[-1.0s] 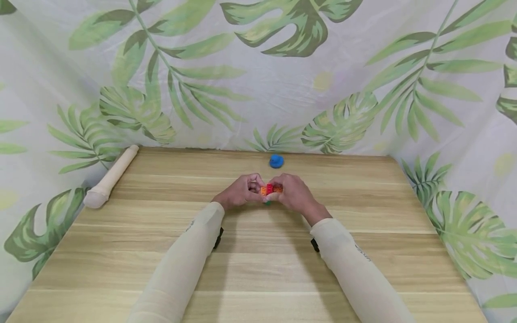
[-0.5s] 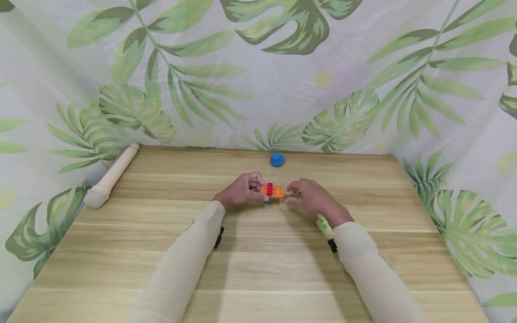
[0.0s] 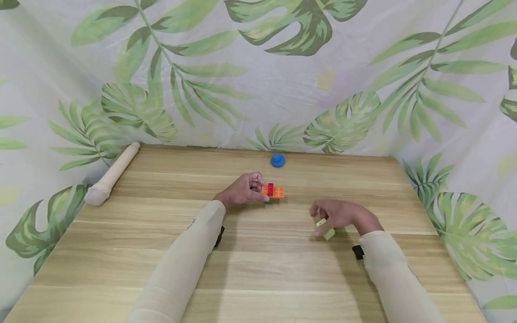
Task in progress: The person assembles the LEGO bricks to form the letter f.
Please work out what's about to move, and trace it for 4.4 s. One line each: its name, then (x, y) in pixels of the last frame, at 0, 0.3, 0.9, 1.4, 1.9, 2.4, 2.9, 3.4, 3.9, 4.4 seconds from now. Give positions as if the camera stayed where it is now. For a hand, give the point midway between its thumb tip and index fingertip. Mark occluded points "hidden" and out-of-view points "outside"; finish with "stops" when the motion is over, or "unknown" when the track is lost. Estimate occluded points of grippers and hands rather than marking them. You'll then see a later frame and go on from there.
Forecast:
light green LEGO brick: (326, 229) (322, 225) (316, 207) stops
right hand: (303, 222) (304, 223) (302, 209) stops

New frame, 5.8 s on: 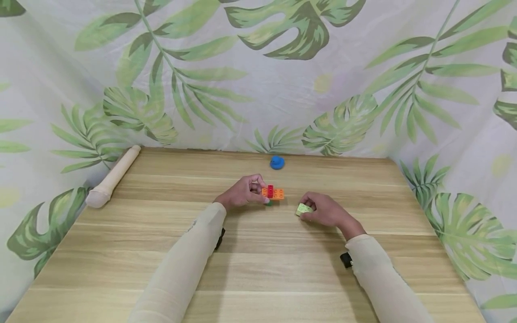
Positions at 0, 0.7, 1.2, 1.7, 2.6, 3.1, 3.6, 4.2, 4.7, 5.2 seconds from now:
orange, red and green LEGO assembly: (272, 194) (271, 194) (271, 195) (271, 195) (270, 195) (271, 196) (271, 195) (271, 196) (274, 199) (276, 204)
light green LEGO brick: (304, 210) (282, 188) (277, 185) (276, 187) (275, 187) (276, 187) (276, 187) (276, 187) (279, 185) (279, 191)
left hand: (256, 194) (257, 194) (257, 195) (257, 194) (256, 194) (256, 195) (256, 195) (257, 195) (260, 197) (261, 203)
right hand: (291, 210) (271, 187) (264, 185) (263, 187) (263, 187) (262, 187) (262, 188) (270, 190) (274, 194) (275, 201)

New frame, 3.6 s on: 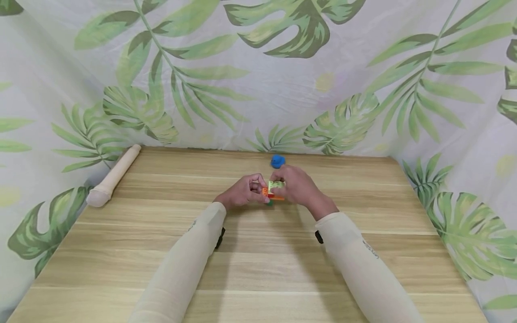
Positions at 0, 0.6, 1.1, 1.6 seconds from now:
right hand: (262, 187) (271, 190) (274, 194) (276, 200)

